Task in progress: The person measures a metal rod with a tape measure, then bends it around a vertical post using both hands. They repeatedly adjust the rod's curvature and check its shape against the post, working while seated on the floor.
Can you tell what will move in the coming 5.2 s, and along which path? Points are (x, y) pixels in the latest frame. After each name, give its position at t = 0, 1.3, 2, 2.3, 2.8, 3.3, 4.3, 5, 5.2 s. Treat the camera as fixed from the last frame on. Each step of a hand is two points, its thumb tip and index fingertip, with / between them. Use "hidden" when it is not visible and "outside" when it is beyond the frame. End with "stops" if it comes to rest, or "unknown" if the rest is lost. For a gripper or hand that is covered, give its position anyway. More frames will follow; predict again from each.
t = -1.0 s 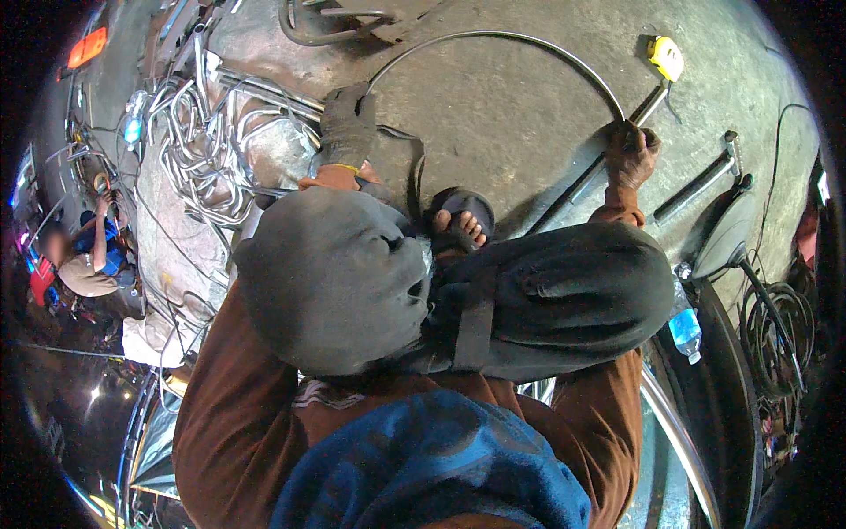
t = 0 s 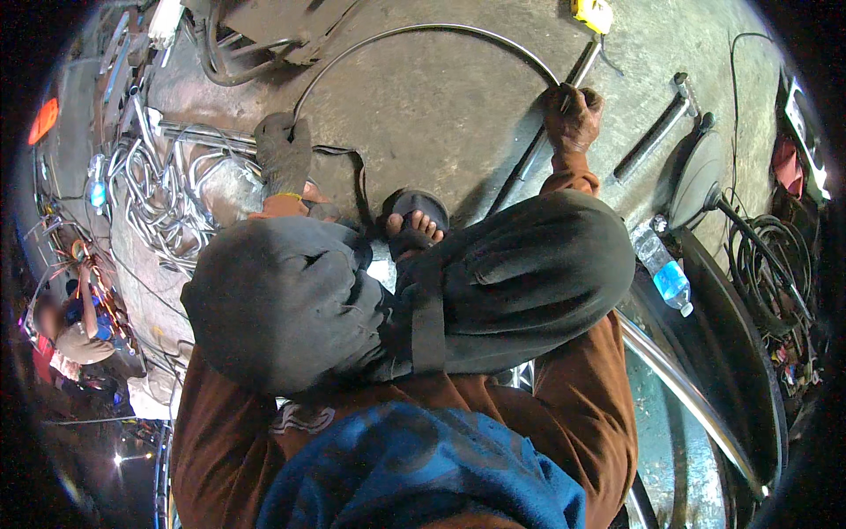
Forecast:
curved thin metal rod: (430, 26) (415, 31) (367, 49) (367, 49) (367, 49) (367, 49) (367, 49) hidden hidden
right hand: (552, 95)/(562, 87) (551, 76)/(567, 70) (397, 86)/(445, 9) (335, 112)/(347, 53) (369, 97)/(422, 26) (413, 88)/(481, 26) outside outside (478, 33)/(480, 28)

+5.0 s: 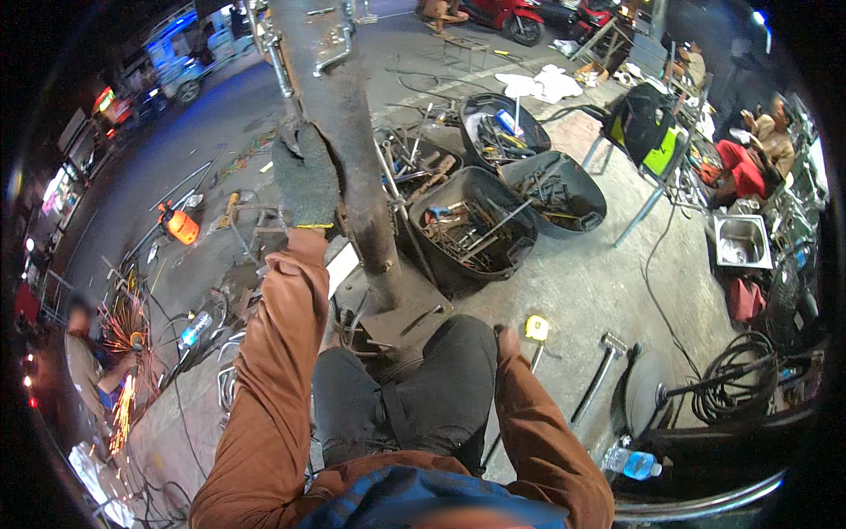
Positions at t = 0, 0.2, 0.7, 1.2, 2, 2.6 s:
curved thin metal rod: hidden hidden hidden (521, 374) (433, 350) (404, 394)
left hand: (308, 126)/(299, 134) (309, 126)/(297, 137) (310, 127)/(295, 139) (313, 125)/(300, 134) (349, 118)/(341, 128) (343, 137)/(336, 137)
right hand: (495, 331)/(496, 332) (482, 356)/(484, 354) (484, 385)/(485, 382) (527, 401)/(527, 399) (480, 386)/(482, 377) (428, 385)/(426, 377)

